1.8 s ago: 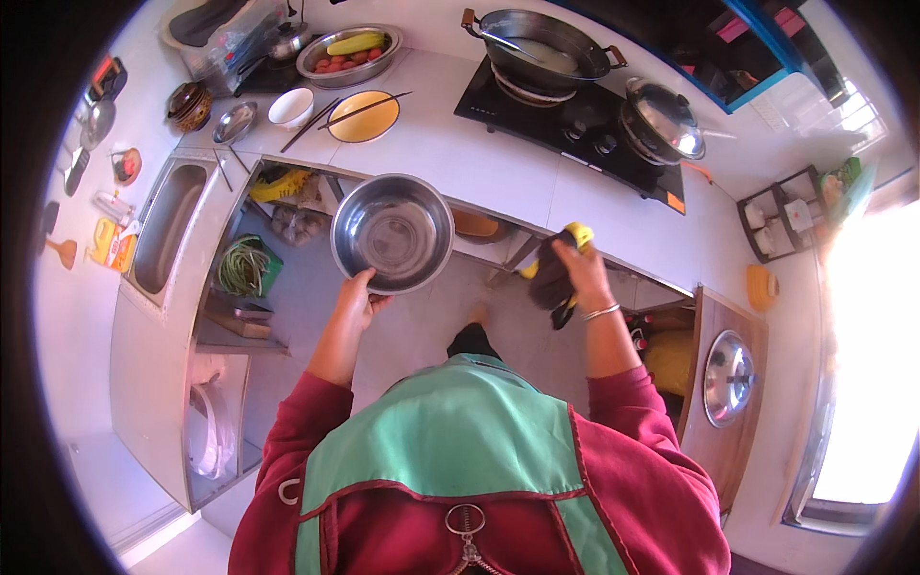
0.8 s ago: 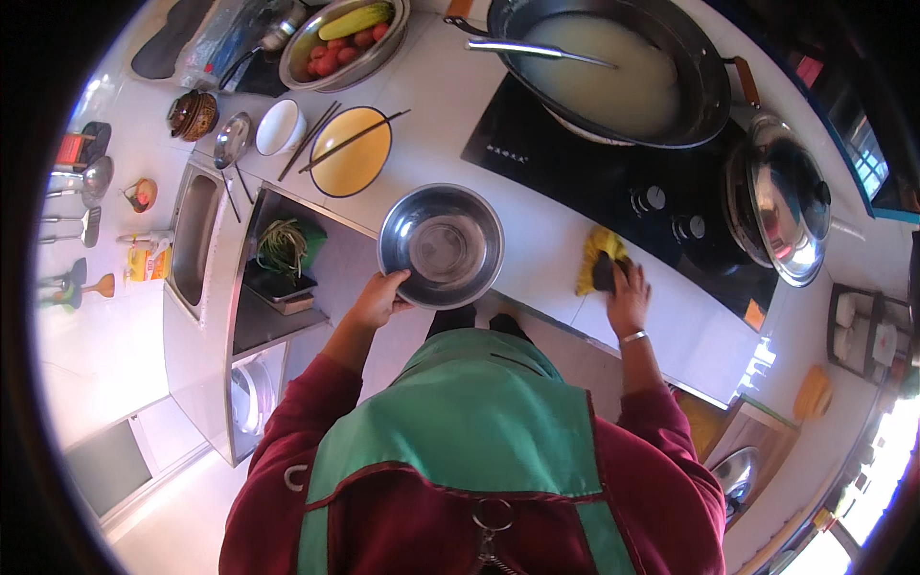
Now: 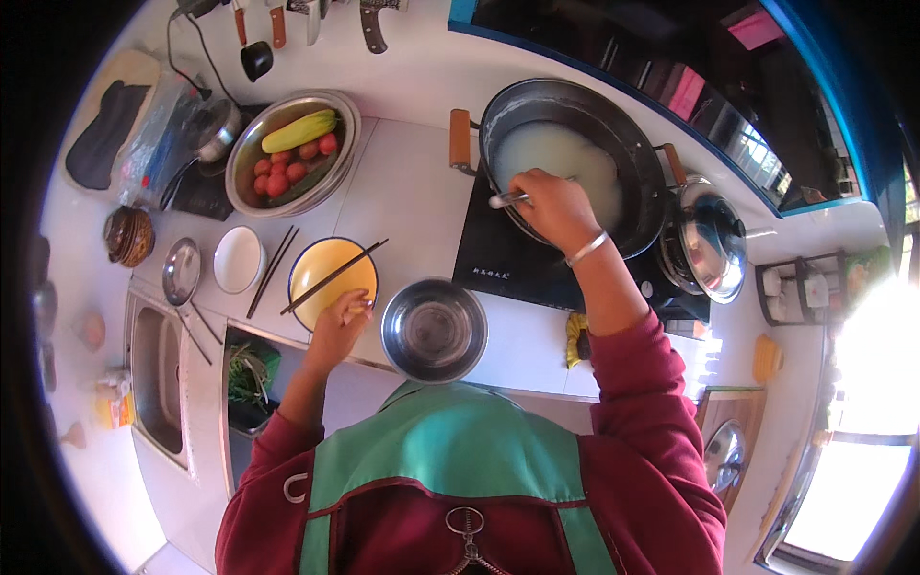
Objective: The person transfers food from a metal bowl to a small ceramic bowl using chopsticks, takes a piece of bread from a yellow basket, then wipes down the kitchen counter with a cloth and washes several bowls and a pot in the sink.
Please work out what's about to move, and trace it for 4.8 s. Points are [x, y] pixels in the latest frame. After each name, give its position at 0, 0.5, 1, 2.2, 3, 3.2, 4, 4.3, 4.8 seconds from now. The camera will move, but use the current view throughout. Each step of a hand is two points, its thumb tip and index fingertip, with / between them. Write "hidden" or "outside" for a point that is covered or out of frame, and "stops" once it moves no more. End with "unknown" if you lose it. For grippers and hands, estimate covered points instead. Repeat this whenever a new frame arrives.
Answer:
long steel ladle: [515, 197] [607, 192] [620, 193] [596, 171] [616, 201] [639, 219] [630, 169] [577, 192] [622, 190]
left hand: [367, 315]/[364, 296] [451, 127]/[451, 136] [462, 122]/[461, 129] stops
right hand: [532, 197]/[526, 187] [627, 205]/[614, 198] [644, 203]/[628, 198] [618, 172]/[603, 169] [648, 208]/[633, 204] [682, 216]/[664, 211] [634, 218]/[627, 203] [592, 247]/[576, 233] [632, 240]/[621, 228]

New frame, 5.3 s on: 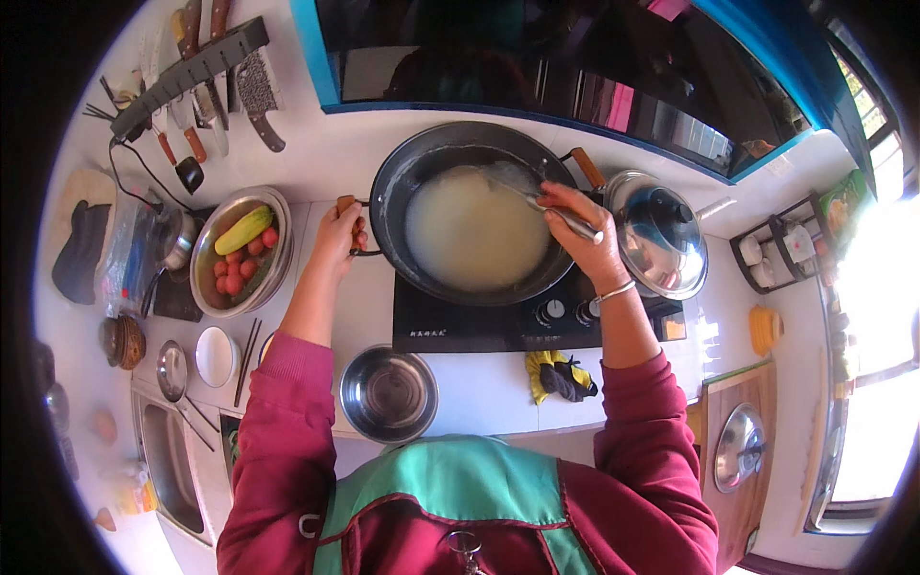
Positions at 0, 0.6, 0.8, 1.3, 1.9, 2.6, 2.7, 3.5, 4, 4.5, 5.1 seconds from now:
black wok with wooden handles: [476, 213] [472, 216] [470, 216] [472, 215] [475, 215] [477, 214] [476, 214] [377, 309] [291, 357] [286, 354] [283, 348]
long steel ladle: [542, 203] [512, 189] [511, 187] [505, 205] [514, 269] [532, 141] [529, 140] [461, 195] [353, 245] [346, 251] [349, 251]
left hand: [358, 203]/[355, 211] [347, 207]/[348, 213] [347, 207]/[348, 213] [351, 205]/[350, 210] [363, 201]/[363, 209] [358, 209]/[357, 218] [358, 210]/[357, 219] [246, 295]/[250, 296] [188, 363]/[194, 371] [189, 370]/[193, 382] [187, 373]/[191, 384]
right hand: [551, 213]/[548, 197] [546, 181]/[543, 179] [538, 175]/[533, 178] [526, 200]/[517, 193] [543, 323]/[523, 293] [590, 182]/[588, 169] [587, 180]/[585, 169] [540, 261]/[537, 259] [429, 297]/[427, 294] [414, 291]/[408, 290] [414, 292]/[408, 288]

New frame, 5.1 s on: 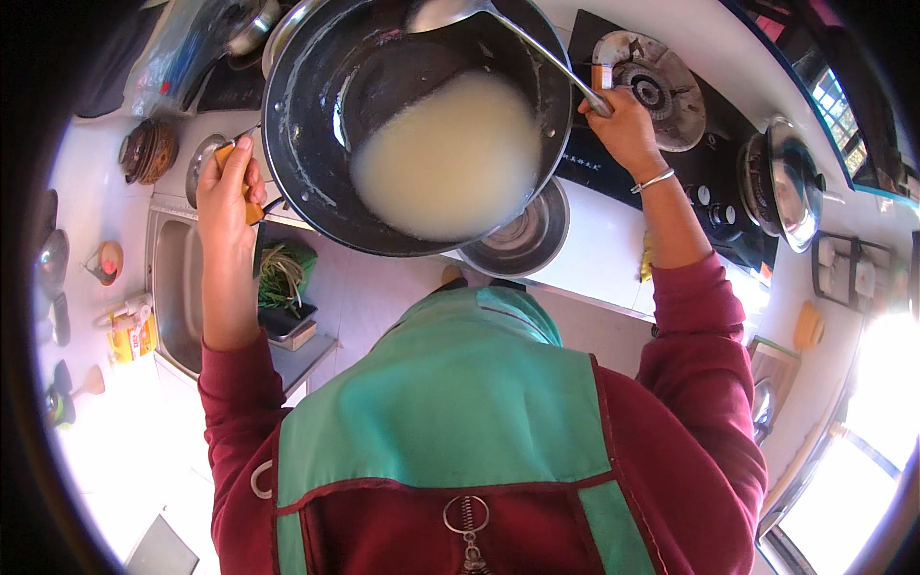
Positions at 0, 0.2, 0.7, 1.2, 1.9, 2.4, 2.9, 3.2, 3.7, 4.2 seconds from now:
black wok with wooden handles: [417, 115] [416, 114] [416, 111] [420, 109] [435, 108] [456, 114] [470, 118] [482, 138] [479, 142] [469, 145]
long steel ladle: [528, 40] [529, 41] [529, 44] [527, 48] [533, 64] [539, 79] [535, 86] [536, 169] [532, 173] [545, 245]
left hand: [246, 136]/[246, 154] [246, 139]/[248, 149] [247, 142]/[248, 150] [248, 146]/[250, 157] [259, 164]/[263, 187] [306, 235]/[297, 229] [313, 205]/[308, 199] [310, 213]/[314, 207] [300, 223]/[301, 213] [300, 216]/[301, 202]
right hand: [594, 111]/[585, 105] [591, 112]/[584, 107] [588, 115]/[582, 109] [585, 118]/[583, 113] [577, 127]/[584, 119] [579, 139]/[585, 130] [594, 151]/[595, 136] [585, 231]/[590, 224] [550, 248]/[555, 245] [580, 314]/[583, 305]

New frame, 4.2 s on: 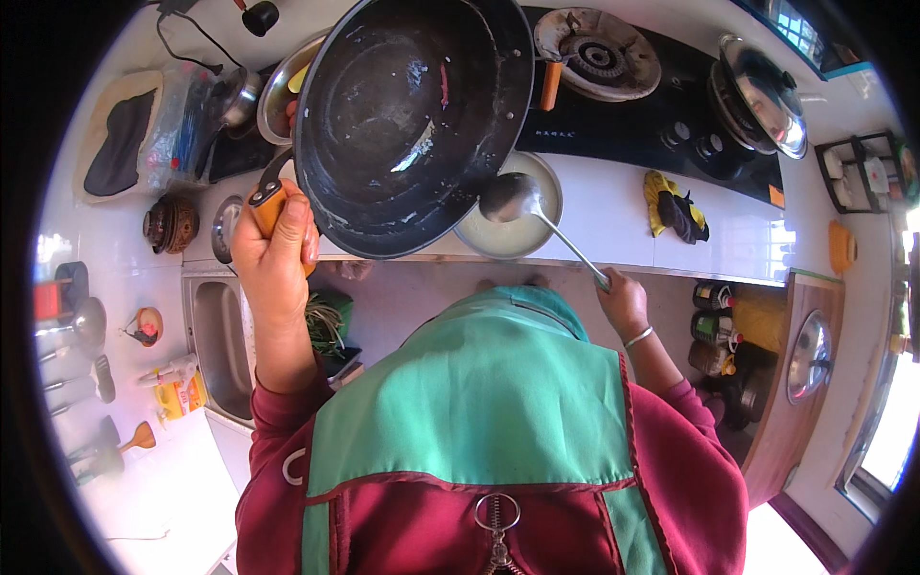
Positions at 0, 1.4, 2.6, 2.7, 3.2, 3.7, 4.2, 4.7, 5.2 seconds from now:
black wok with wooden handles: [413, 118] [402, 159] [204, 332] [207, 329] [219, 344] stops
long steel ladle: [548, 224] [534, 221] [141, 214] [143, 224] [180, 270] [207, 351] [217, 349] stops
yellow bowl: hidden hidden [346, 206] [346, 206] [346, 206] [346, 206] [346, 206] [393, 185] [353, 196]
pair of dark chopsticks: hidden hidden hidden hidden hidden [398, 177] [398, 177] [399, 179] [356, 189]
pair of dark chopsticks: hidden hidden hidden [321, 219] [321, 219] [321, 219] [321, 219] [325, 193] [328, 222]
left hand: [295, 197]/[297, 191] [282, 238]/[288, 234] [208, 387]/[214, 386] [216, 384]/[222, 382] [220, 396]/[227, 394] [218, 417]/[216, 419] [244, 341]/[249, 333] [318, 236]/[306, 227] [332, 276]/[325, 261]
right hand: [598, 282]/[600, 274] [591, 263]/[589, 248] [179, 222]/[175, 218] [180, 234]/[177, 230] [215, 275]/[213, 274] [253, 348]/[254, 335] [283, 320]/[290, 307] [439, 213]/[443, 216] [411, 219]/[415, 215]

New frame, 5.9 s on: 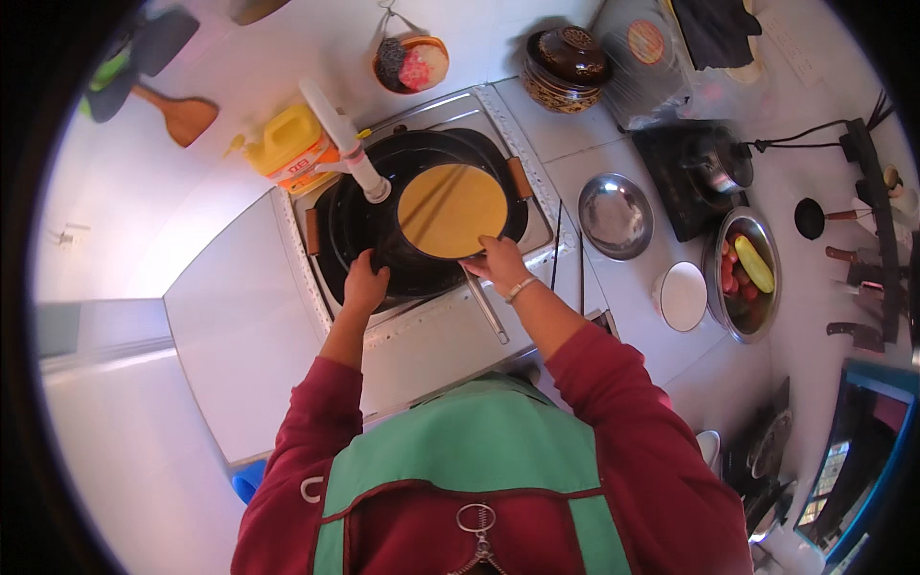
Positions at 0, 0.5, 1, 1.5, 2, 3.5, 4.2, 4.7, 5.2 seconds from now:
large steel bowl: [707, 447] [707, 447] [707, 447] [707, 447] [707, 447] [707, 447] [707, 447] [697, 466] [693, 504]
yellow bowl: [451, 211] [422, 184] stops
small white ceramic bowl: [681, 296] [681, 296] [673, 297] [515, 214] [469, 201] stops
small shallow steel bowl: [615, 216] [615, 216] [606, 217] [392, 269] [388, 244] [383, 252] stops
left hand: [382, 267]/[371, 249] [465, 254]/[464, 239] [573, 237]/[574, 243] [370, 310]/[377, 310] [373, 250]/[370, 277] [520, 337]/[517, 347] [691, 415]/[690, 410] [689, 418]/[692, 413] [691, 455]/[693, 449]
right hand: [481, 235]/[473, 236] [500, 220]/[491, 224] [662, 321]/[652, 321] [539, 240]/[529, 246] [469, 230]/[459, 234] [575, 376]/[554, 369] [666, 493]/[668, 484] [666, 487]/[668, 479] [658, 515]/[661, 507]

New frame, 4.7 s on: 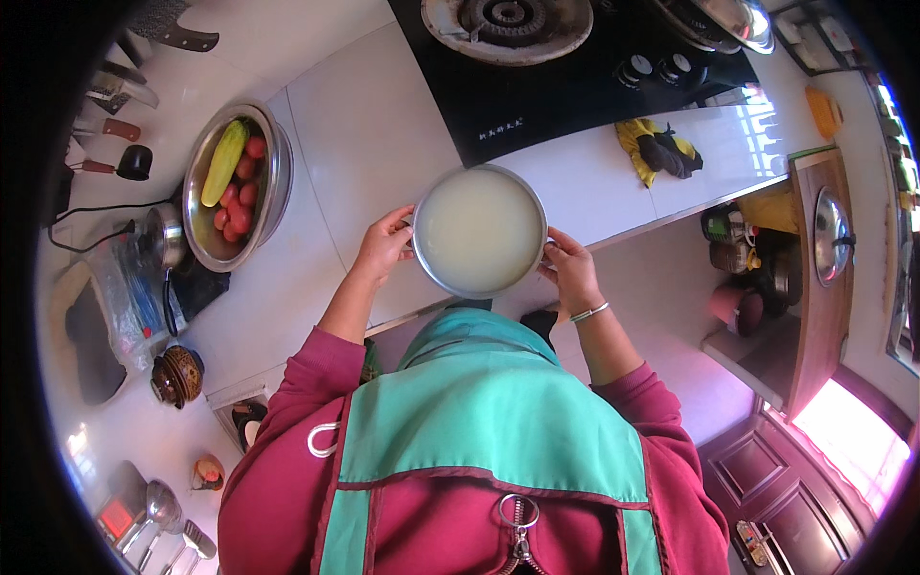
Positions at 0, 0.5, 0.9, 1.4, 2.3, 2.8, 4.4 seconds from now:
large steel bowl: [479, 231] [547, 261] [706, 286] [835, 286] [895, 208] [876, 180] [883, 224]
left hand: [412, 227]/[417, 208] [456, 244]/[459, 223] [602, 222]/[604, 210] [778, 203]/[779, 206] [857, 156]/[857, 157] [840, 146]/[841, 148] [710, 297]/[703, 281]
right hand: [548, 244]/[542, 230] [598, 267]/[591, 252] [706, 292]/[698, 275] [804, 305]/[801, 292] [873, 228]/[871, 222] [855, 211]/[853, 205] [758, 188]/[745, 177]

